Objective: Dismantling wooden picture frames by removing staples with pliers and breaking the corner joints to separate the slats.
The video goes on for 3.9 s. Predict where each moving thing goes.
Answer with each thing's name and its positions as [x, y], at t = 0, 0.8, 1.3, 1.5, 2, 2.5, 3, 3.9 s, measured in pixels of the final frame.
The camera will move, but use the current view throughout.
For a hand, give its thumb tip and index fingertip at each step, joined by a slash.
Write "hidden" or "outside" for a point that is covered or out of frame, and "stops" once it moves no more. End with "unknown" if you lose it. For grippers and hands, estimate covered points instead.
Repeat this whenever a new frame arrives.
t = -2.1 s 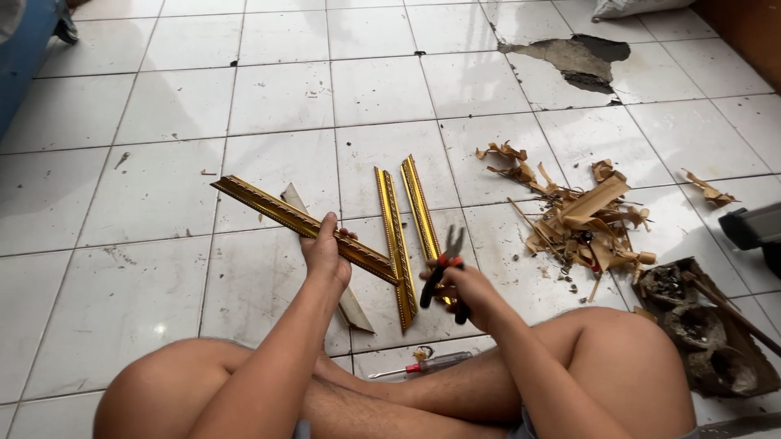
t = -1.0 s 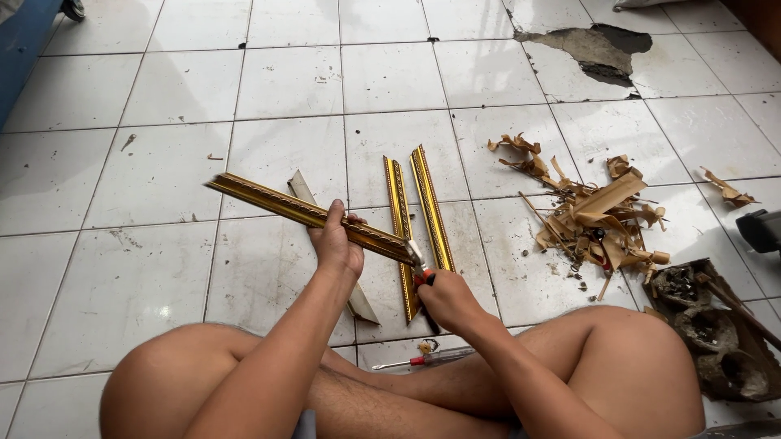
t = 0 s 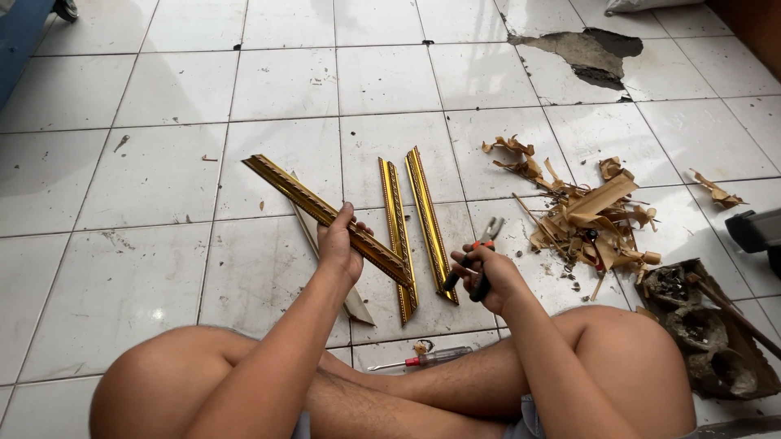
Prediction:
gold frame slat: [327, 219] [339, 235] [352, 235] [364, 235] [382, 243] stops
gold frame slat: [325, 254] [325, 254] [325, 254] [325, 254] [325, 254] [323, 245] [337, 251] [371, 241]
pliers with black and orange handles: [480, 251] [477, 256] [474, 259] [474, 259] [474, 259] [466, 263] [472, 260] [461, 242]
left hand: [346, 203]/[334, 213] [354, 230]/[336, 231] [361, 237]/[351, 229] [363, 244]/[348, 226] [370, 254]/[364, 225] [340, 253]/[316, 250] [344, 255]/[342, 230] [376, 261]/[368, 241]
right hand: [472, 255]/[468, 247] [435, 252]/[441, 242] [426, 267]/[423, 273] [435, 261]/[434, 272] [454, 259]/[451, 267] [455, 272]/[465, 275] [474, 261]/[474, 269] [448, 256]/[442, 263]

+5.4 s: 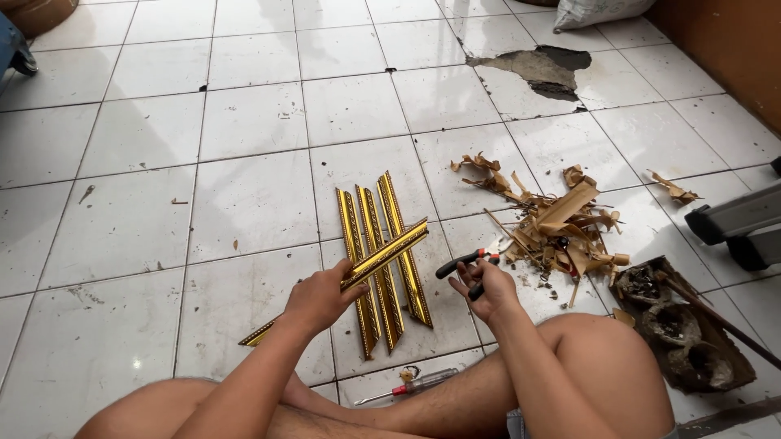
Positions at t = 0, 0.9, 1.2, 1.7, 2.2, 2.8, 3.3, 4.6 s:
gold frame slat: [338, 283] [345, 279] [345, 283] [313, 261] [264, 267] [301, 275] [315, 281] [309, 274]
gold frame slat: [404, 249] [404, 249] [404, 249] [404, 249] [404, 249] [404, 249] [394, 250] [315, 305]
pliers with black and orange handles: [478, 259] [433, 262] [434, 267] [475, 265] [394, 279] [454, 271] [447, 280] [416, 272]
left hand: [362, 289]/[352, 272] [369, 289]/[358, 273] [370, 291]/[358, 276] [313, 242]/[319, 251] [284, 251]/[262, 264] [324, 278]/[287, 266] [332, 269]/[297, 253] [371, 266]/[359, 249]
right hand: [476, 275]/[479, 264] [424, 277]/[422, 280] [426, 278]/[425, 278] [471, 278]/[468, 264] [395, 306]/[395, 300] [455, 291]/[463, 285] [405, 315]/[424, 290] [422, 275]/[426, 293]

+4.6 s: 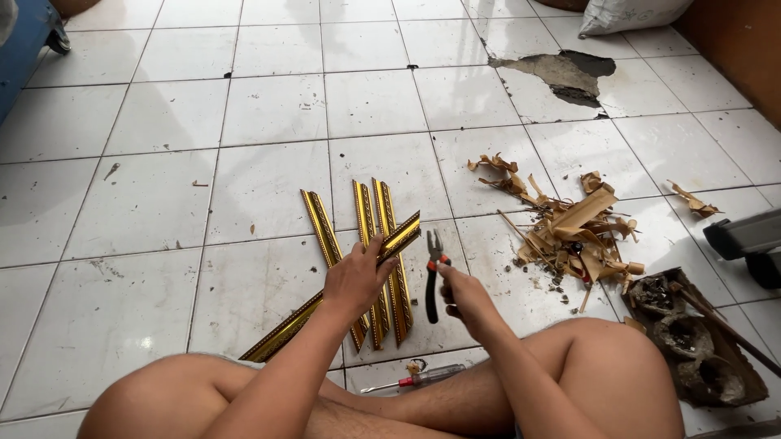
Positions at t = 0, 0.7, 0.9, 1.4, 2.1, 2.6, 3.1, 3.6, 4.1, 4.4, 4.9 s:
right hand: [442, 267]/[445, 285] [424, 272]/[422, 292] [424, 273]/[424, 293] [422, 275]/[421, 297] [425, 293]/[424, 289] [423, 290]/[422, 289] [438, 287]/[438, 285] [425, 294]/[426, 291] [425, 296]/[422, 292] [424, 292]/[423, 289] [426, 287]/[423, 286]

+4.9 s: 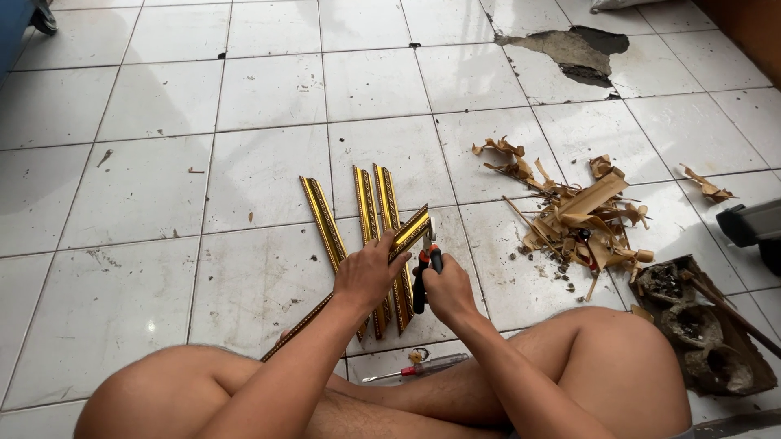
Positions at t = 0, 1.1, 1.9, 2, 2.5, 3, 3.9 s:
gold frame slat: [350, 282] [340, 283] [349, 282] [350, 281] [353, 279] [342, 279] [308, 256]
pliers with black and orange handles: [430, 255] [498, 250] [429, 255] [429, 256] [428, 253] [515, 258] [477, 268]
left hand: [405, 250]/[390, 239] [400, 247]/[389, 235] [404, 248]/[391, 235] [405, 249]/[393, 237] [405, 247]/[392, 235] [396, 242]/[383, 230] [270, 204]/[283, 212]
right hand: [428, 276]/[426, 275] [492, 265]/[496, 256] [427, 281]/[425, 281] [425, 282]/[425, 281] [432, 272]/[433, 268] [514, 264]/[516, 256] [474, 273]/[480, 271]

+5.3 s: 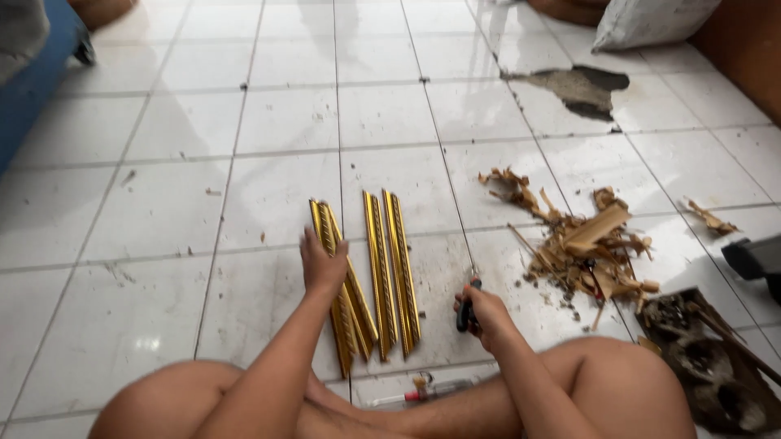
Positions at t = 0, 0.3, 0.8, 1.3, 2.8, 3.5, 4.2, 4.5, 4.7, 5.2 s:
gold frame slat: [379, 274] [381, 274] [346, 262] [346, 262] [241, 240] [263, 231] [337, 242] [355, 235] [376, 229] [378, 228]
gold frame slat: [351, 287] [351, 287] [351, 287] [351, 287] [216, 221] [247, 194] [352, 204] [391, 194] [421, 188] [423, 190]
gold frame slat: [403, 270] [403, 270] [403, 270] [376, 263] [257, 229] [279, 224] [346, 245] [361, 242] [379, 238] [380, 236]
gold frame slat: [332, 287] [311, 280] [311, 280] [311, 280] [227, 222] [248, 222] [330, 231] [352, 223] [375, 217] [377, 218]
pliers with black and orange handles: [470, 296] [471, 296] [471, 290] [469, 281] [234, 335] [234, 335] hidden hidden hidden hidden
pile of brown paper scraps: [586, 246] [586, 246] [586, 246] [586, 246] [586, 246] [586, 246] [586, 246] [586, 246] [586, 246] [584, 231]
left hand: [345, 247]/[310, 231] [404, 308]/[396, 289] [403, 295]/[393, 273] [381, 291]/[375, 269] [264, 239]/[251, 235] [279, 216]/[265, 221] [348, 240]/[339, 241] [363, 245]/[357, 249] [378, 250]/[369, 252] [374, 259]/[364, 259]
right hand: [468, 295]/[462, 299] [465, 304]/[468, 301] [460, 302]/[460, 301] [461, 302]/[466, 297] [280, 360]/[283, 324] [283, 329]/[277, 293] [520, 226]/[514, 217] [535, 349]/[500, 325] [526, 318]/[502, 285] [551, 318]/[530, 287]

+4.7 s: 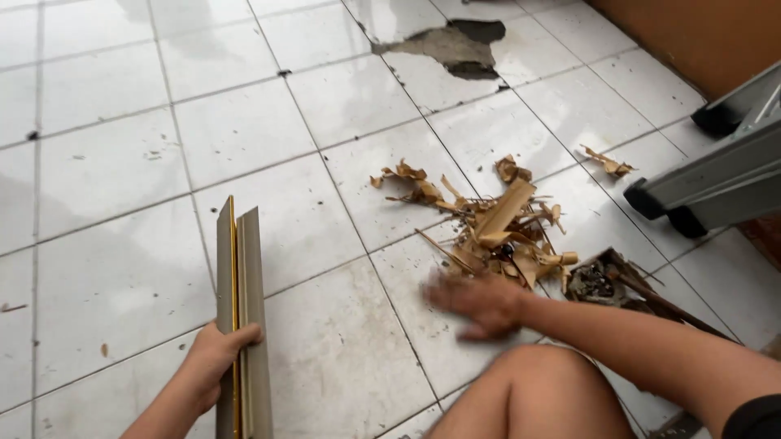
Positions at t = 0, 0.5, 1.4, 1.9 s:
gold frame slat: [240, 317] [252, 299] [212, 304] [174, 294]
gold frame slat: [234, 317] [246, 300] [208, 305] [170, 296]
gold frame slat: [254, 317] [263, 302] [233, 304] [198, 294]
gold frame slat: [226, 311] [239, 296] [200, 301] [163, 296]
pile of brown paper scraps: [498, 229] [499, 213] [499, 190] [501, 192]
left hand: [256, 340]/[249, 337] [262, 340]/[252, 338] [237, 334]/[237, 332] [206, 320]/[220, 318]
right hand: [465, 345]/[429, 309] [491, 330]/[460, 302] [354, 298]/[338, 258] [328, 205]/[345, 167]

